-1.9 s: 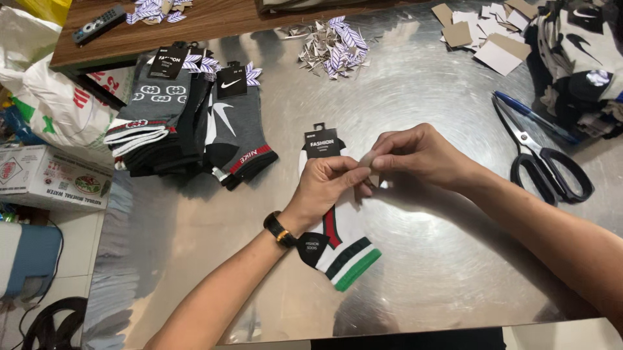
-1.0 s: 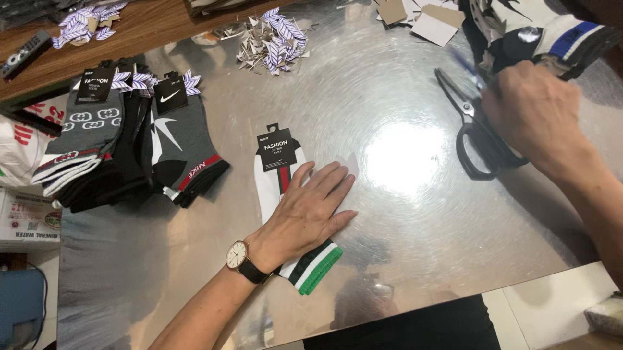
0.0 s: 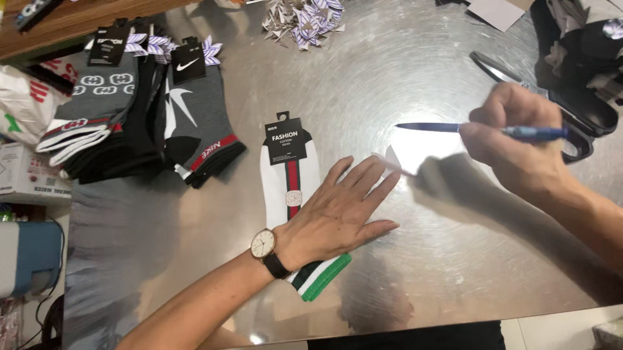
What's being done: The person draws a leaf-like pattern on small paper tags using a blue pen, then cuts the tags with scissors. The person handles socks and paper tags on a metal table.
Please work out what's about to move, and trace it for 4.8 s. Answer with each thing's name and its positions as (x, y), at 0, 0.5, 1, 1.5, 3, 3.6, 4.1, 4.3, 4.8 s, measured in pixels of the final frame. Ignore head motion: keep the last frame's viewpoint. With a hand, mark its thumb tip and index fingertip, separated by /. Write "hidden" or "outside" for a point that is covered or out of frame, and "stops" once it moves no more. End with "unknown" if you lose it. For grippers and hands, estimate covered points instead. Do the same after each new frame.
blue ballpoint pen: (482, 130) (458, 125) (438, 132) (437, 131) (452, 122) (451, 125) (449, 122) (451, 125) (454, 124)
left hand: (395, 229)/(393, 173) (392, 225)/(388, 170) (389, 223)/(384, 170) (388, 224)/(383, 169) (391, 228)/(384, 176) (387, 226)/(382, 175) (385, 219)/(379, 172) (385, 216)/(379, 171) (383, 210)/(378, 171)
right hand: (473, 124)/(483, 131) (417, 148)/(419, 147) (404, 156)/(414, 147) (402, 152)/(413, 143) (409, 147)/(424, 142) (409, 150)/(422, 148) (410, 154)/(421, 150) (411, 155)/(424, 150) (412, 158)/(428, 154)

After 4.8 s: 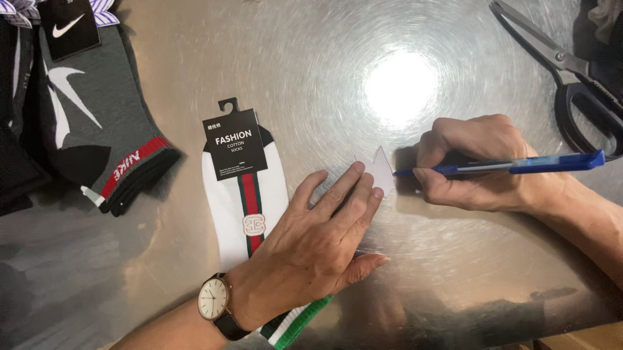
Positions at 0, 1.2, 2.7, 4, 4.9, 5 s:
blue ballpoint pen: (498, 166) (472, 166) (488, 165) (473, 160) (466, 165) (465, 165)
leaf-shaped white paper tag: (380, 172) (379, 178) (384, 188) stops
left hand: (386, 261)/(374, 197) (365, 247)/(374, 195) (376, 262)/(375, 214) stops
right hand: (416, 181)/(436, 175) (407, 180)/(418, 173) (419, 184)/(432, 178) (406, 174)/(421, 170) (403, 171)/(418, 163) (403, 171)/(417, 164)

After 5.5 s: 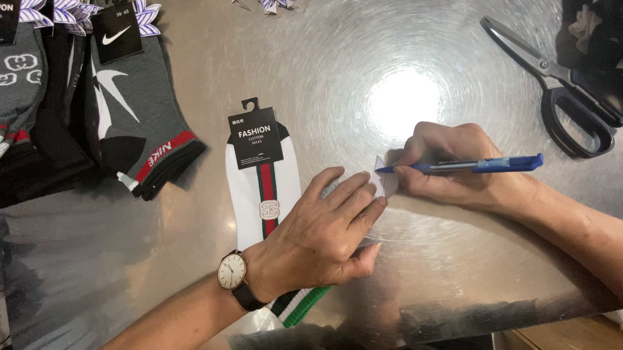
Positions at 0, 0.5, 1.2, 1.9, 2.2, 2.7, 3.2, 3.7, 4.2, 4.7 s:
blue ballpoint pen: (459, 166) (458, 174) (462, 175) (469, 176) (465, 179) (467, 177) (468, 177) (466, 179) (469, 182) (466, 184)
left hand: (373, 246)/(379, 202) (374, 245)/(379, 204) (348, 243)/(376, 196) (345, 252)/(386, 202) (345, 254)/(386, 204) (344, 256)/(383, 205) stops
right hand: (400, 180)/(410, 174) (401, 193)/(410, 185) (413, 199)/(417, 195) (407, 192)/(418, 184) (403, 195)/(416, 186) (404, 186)/(414, 177) (404, 179)/(417, 168) (405, 194)/(418, 186) (407, 199)/(419, 189) (406, 204)/(418, 192)

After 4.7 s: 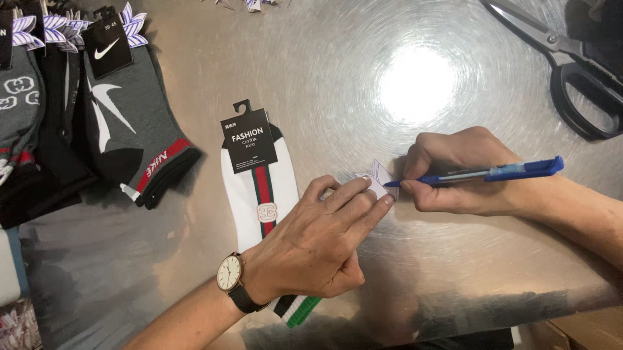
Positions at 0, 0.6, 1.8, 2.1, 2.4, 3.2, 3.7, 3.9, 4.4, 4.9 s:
right hand: (408, 199)/(421, 186) (404, 183)/(417, 171) (414, 199)/(426, 190) (412, 200)/(425, 190) (409, 194)/(420, 185) (413, 199)/(422, 187) (415, 199)/(424, 192) (413, 200)/(423, 191) (409, 188)/(422, 180) (418, 196)/(424, 188)

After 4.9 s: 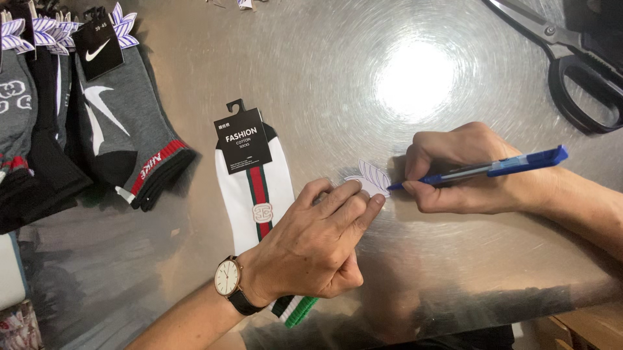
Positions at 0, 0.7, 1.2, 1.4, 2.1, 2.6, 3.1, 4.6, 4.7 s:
blue ballpoint pen: (477, 171) (488, 126) (476, 153) (476, 153) (477, 144) (480, 148) (484, 153) (471, 150) (471, 150)
leaf-shaped white paper tag: (371, 180) (392, 191) (390, 189) (389, 190) (391, 189) (391, 189) (388, 190) stops
left hand: (342, 254)/(376, 199) (352, 259)/(380, 212) (349, 257)/(378, 215) (348, 258)/(378, 213) (346, 260)/(379, 214) (347, 259)/(378, 215) (343, 259)/(378, 214) (342, 260)/(374, 219) (342, 260)/(374, 219)
right hand: (417, 194)/(423, 185) (424, 157)/(430, 162) (414, 186)/(425, 179) (413, 186)/(423, 178) (409, 174)/(423, 166) (412, 179)/(426, 170) (417, 186)/(430, 182) (404, 181)/(419, 172) (404, 180)/(419, 171)

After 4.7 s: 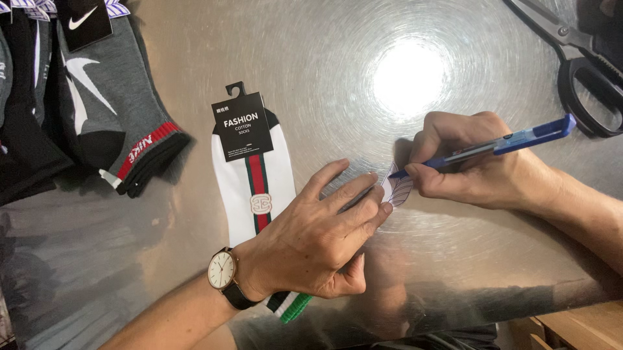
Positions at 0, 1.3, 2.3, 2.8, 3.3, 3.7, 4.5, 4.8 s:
blue ballpoint pen: (482, 151) (481, 173) (479, 162) (482, 191) (479, 182) (477, 175) (499, 167) (492, 155)
leaf-shaped white paper tag: (394, 187) (394, 187) (395, 190) (393, 189) (391, 186) (391, 186) (397, 187) (380, 184)
left hand: (346, 257)/(380, 215) (349, 257)/(371, 216) (347, 256)/(367, 224) (355, 258)/(366, 221) (349, 259)/(360, 228) (347, 260)/(360, 229) (348, 257)/(371, 218) (352, 258)/(381, 209)
right hand: (412, 178)/(427, 170) (415, 199)/(429, 192) (410, 184)/(425, 178) (418, 224)/(434, 216) (410, 207)/(426, 199) (407, 200)/(423, 191) (431, 191)/(442, 192) (422, 185)/(433, 178)

